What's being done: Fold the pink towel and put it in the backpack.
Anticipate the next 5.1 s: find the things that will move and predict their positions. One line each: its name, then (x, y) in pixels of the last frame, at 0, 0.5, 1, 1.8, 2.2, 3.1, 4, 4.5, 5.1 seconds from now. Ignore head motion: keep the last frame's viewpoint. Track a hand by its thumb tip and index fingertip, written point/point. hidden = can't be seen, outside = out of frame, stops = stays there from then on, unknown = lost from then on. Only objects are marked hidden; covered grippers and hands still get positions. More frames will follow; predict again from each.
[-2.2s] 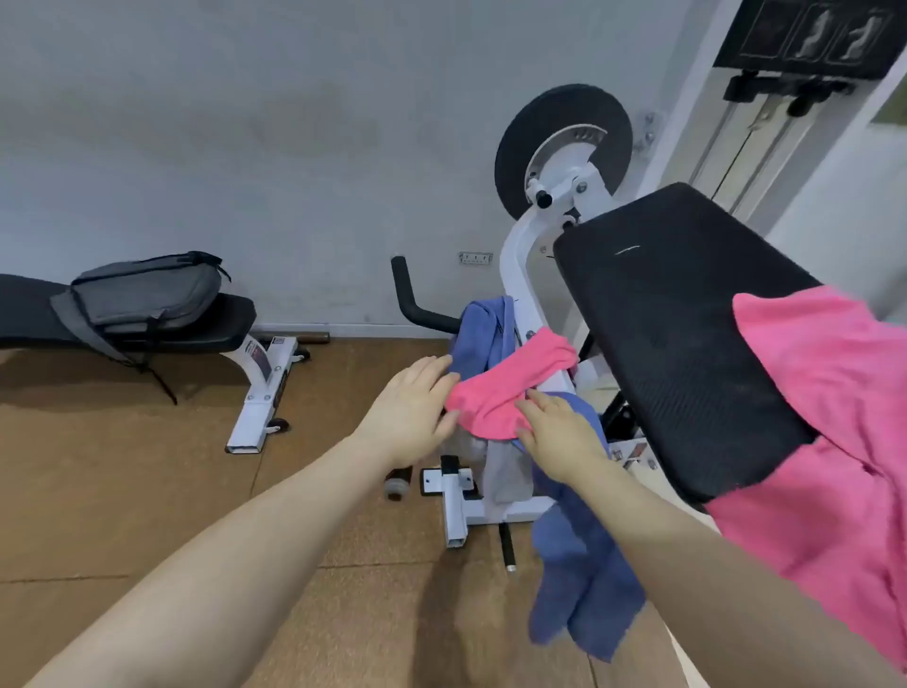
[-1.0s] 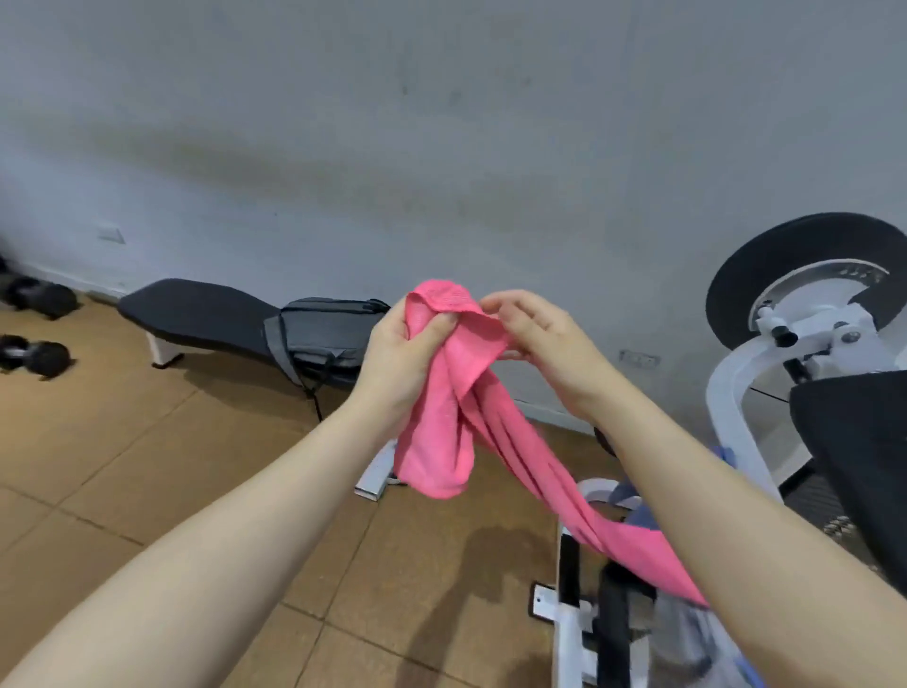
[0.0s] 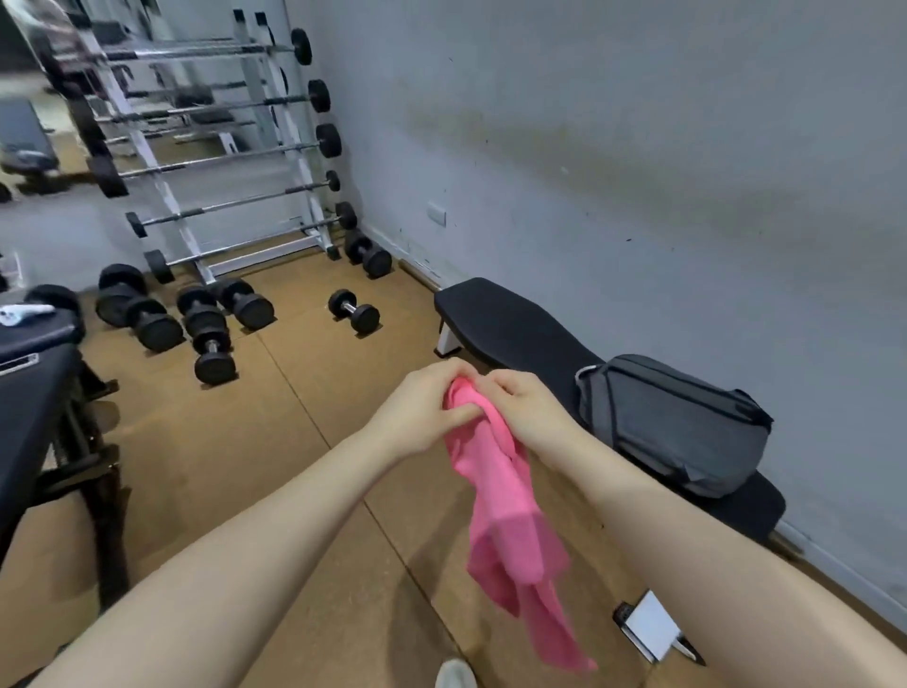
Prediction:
pink towel: (507, 518) (430, 319) (430, 229) (474, 258) (481, 287) (481, 302) (505, 315) (478, 306) (474, 284)
left hand: (486, 405)/(485, 376) (445, 287)/(444, 286) (444, 210)/(442, 201) (462, 239)/(458, 236) (474, 261)/(470, 260) (491, 324)/(494, 325) (496, 316)/(503, 311) (458, 291)/(455, 287) (446, 281)/(442, 277)
right hand: (468, 374)/(475, 410) (452, 294)/(455, 301) (463, 232)/(463, 227) (500, 257)/(500, 259) (517, 284)/(513, 287) (505, 332)/(499, 331) (532, 314)/(529, 317) (477, 283)/(480, 285) (491, 265)/(489, 266)

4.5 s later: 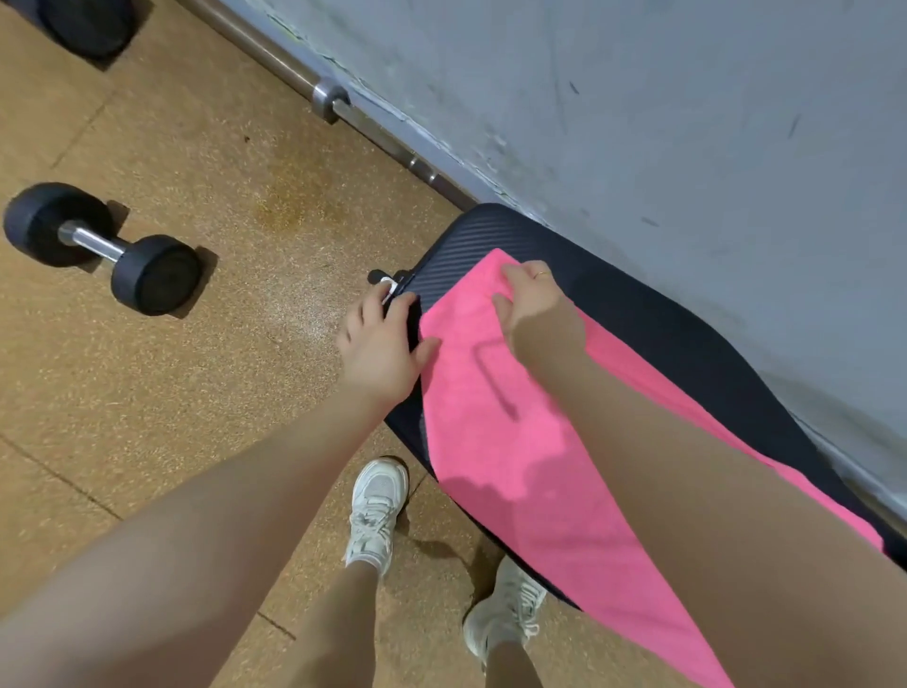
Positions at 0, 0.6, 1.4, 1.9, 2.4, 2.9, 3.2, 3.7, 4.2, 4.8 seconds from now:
pink towel: (546, 475) (536, 441) (559, 408) (598, 438) (618, 451) (578, 467) (521, 430) (541, 426) (708, 527) (696, 516)
left hand: (435, 334)/(411, 295) (389, 366)/(369, 364) (646, 593)/(637, 581) (667, 651)/(677, 603) (740, 626)/(732, 606) (402, 339)/(393, 320) (386, 335)/(355, 321) (373, 331)/(358, 344) (736, 673)/(734, 661) (752, 570)/(727, 557)
right hand: (500, 292)/(506, 276) (554, 200)/(543, 199) (820, 546)/(814, 522) (800, 521)/(821, 552) (838, 543)/(846, 502) (521, 282)/(511, 272) (527, 213)/(534, 202) (551, 204)/(542, 216) (847, 488)/(845, 494) (840, 511)/(823, 504)

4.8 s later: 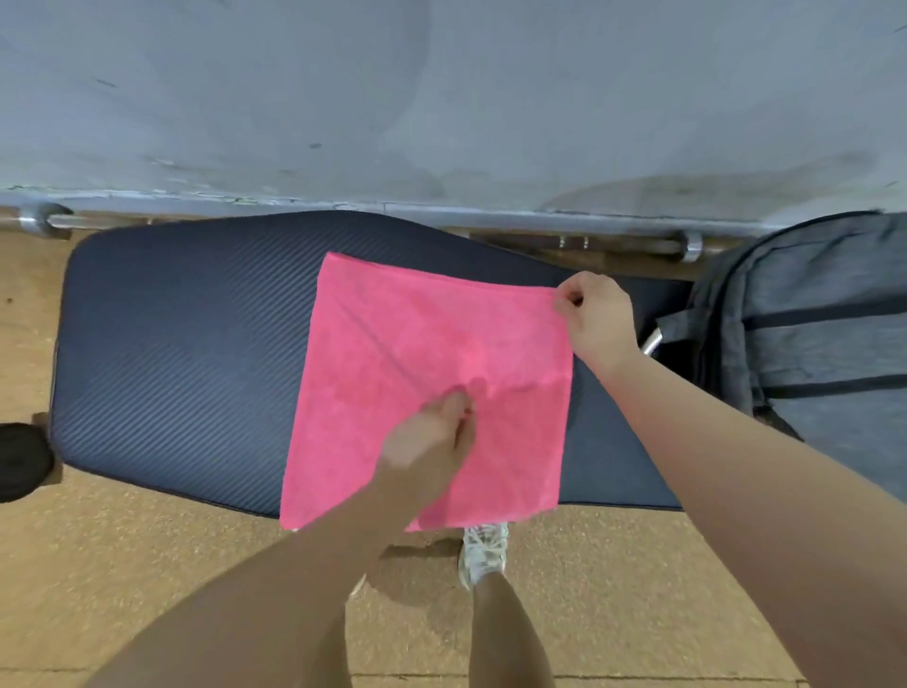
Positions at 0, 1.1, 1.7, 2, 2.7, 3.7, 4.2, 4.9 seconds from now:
pink towel: (429, 386) (345, 312) (260, 250) (336, 413) (353, 407) (361, 379) stops
left hand: (473, 405)/(469, 404) (151, 141)/(138, 109) (76, 340)/(75, 334) (202, 515)/(192, 516) (229, 364)/(215, 372) (329, 415)/(297, 334) (357, 412)/(340, 331) (415, 422)/(418, 341)
right hand: (566, 295)/(557, 297) (571, 209)/(555, 200) (508, 359)/(504, 351) (488, 518)/(489, 538) (489, 373)/(486, 371) (386, 356)/(417, 300) (473, 397)/(515, 370) (450, 401)/(469, 401)

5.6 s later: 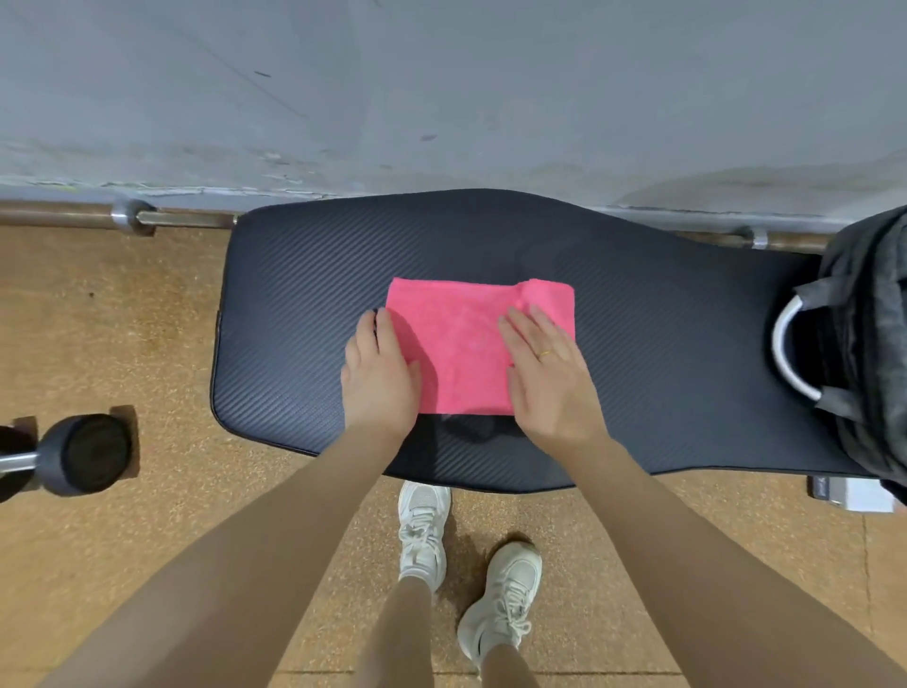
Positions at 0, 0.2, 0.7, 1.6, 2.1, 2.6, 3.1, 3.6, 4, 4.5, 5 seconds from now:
pink towel: (475, 345) (474, 345) (488, 344) (536, 345) (531, 342) (564, 404) (518, 368) (551, 331) stops
gray backpack: (864, 348) (864, 348) (864, 348) (864, 348) (864, 348) (864, 348) (864, 348) (864, 348) outside outside outside
left hand: (408, 356)/(377, 307) (415, 351)/(376, 334) (441, 350)/(419, 334) (542, 382)/(540, 336) (526, 419)/(534, 318) (569, 391)/(548, 344) (505, 337)/(496, 296) (760, 381)/(750, 364) (864, 346)/outside outside outside
right hand: (509, 369)/(501, 327) (472, 395)/(491, 319) (542, 367)/(556, 323) (558, 365)/(584, 344) (568, 443)/(555, 388) (610, 346)/(619, 339) (599, 382)/(589, 375) (898, 390)/outside (888, 407)/outside outside outside

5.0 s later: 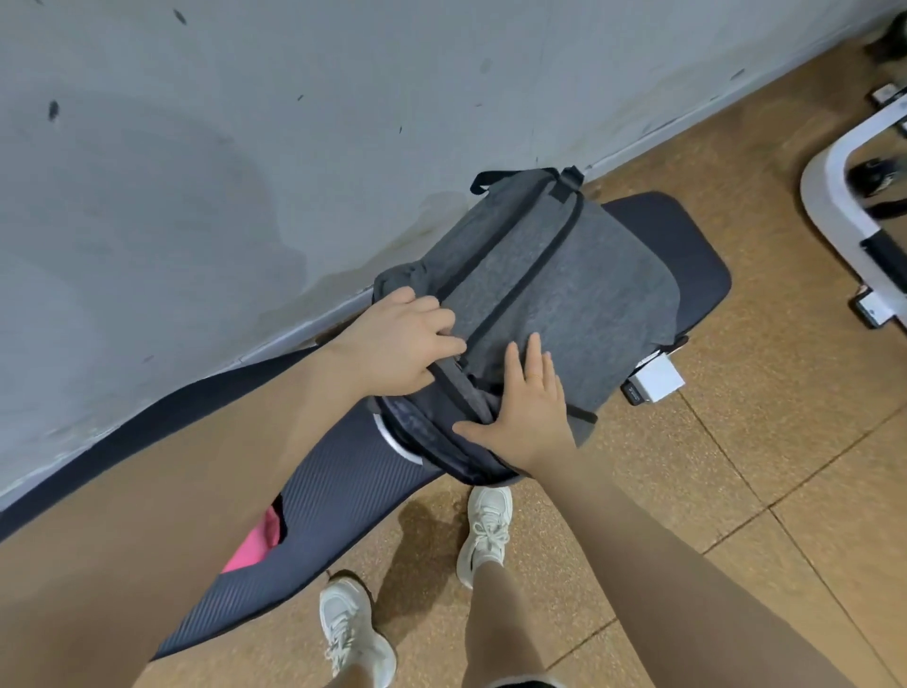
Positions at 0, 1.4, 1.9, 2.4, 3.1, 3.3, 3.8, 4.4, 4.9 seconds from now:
pink towel: (255, 542) (255, 542) (255, 542) (204, 516) (341, 402) (374, 395) (435, 340) (437, 319) (450, 305)
gray backpack: (531, 319) (536, 320) (519, 316) (459, 356) (505, 316) (505, 316) (508, 318) (505, 311) (508, 310)
left hand: (401, 385)/(441, 360) (484, 323)/(492, 279) (352, 392)/(359, 373) (237, 482)/(188, 477) (362, 378)/(357, 359) (382, 381)/(379, 359) (458, 348)/(443, 320) (448, 355)/(419, 318) (449, 320)/(404, 286)
right hand: (450, 418)/(512, 338) (495, 387)/(495, 337) (487, 399)/(470, 360) (349, 472)/(337, 448) (461, 369)/(455, 307) (477, 347)/(457, 299) (499, 322)/(476, 278) (502, 309)/(479, 266) (504, 309)/(477, 263)

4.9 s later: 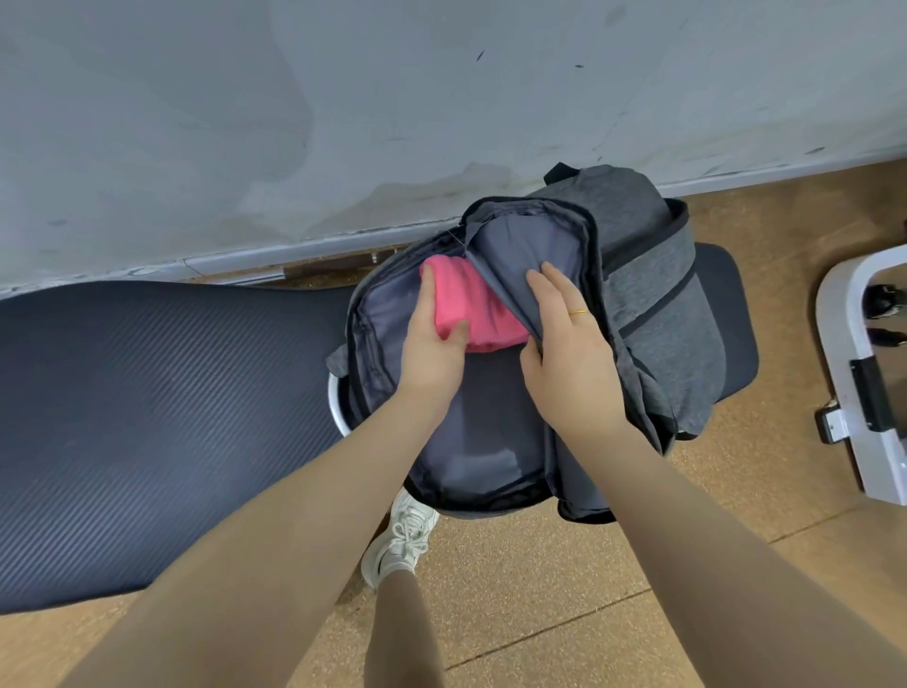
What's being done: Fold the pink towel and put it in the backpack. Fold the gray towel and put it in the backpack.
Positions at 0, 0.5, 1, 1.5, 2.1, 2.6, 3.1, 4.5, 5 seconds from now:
pink towel: (475, 305) (460, 325) (460, 325) hidden hidden hidden hidden hidden hidden
left hand: (464, 320)/(423, 258) (420, 338)/(409, 296) (355, 414)/(391, 373) unknown
right hand: (544, 337)/(532, 269) (483, 372)/(490, 299) (509, 460)/(520, 389) outside outside outside outside unknown

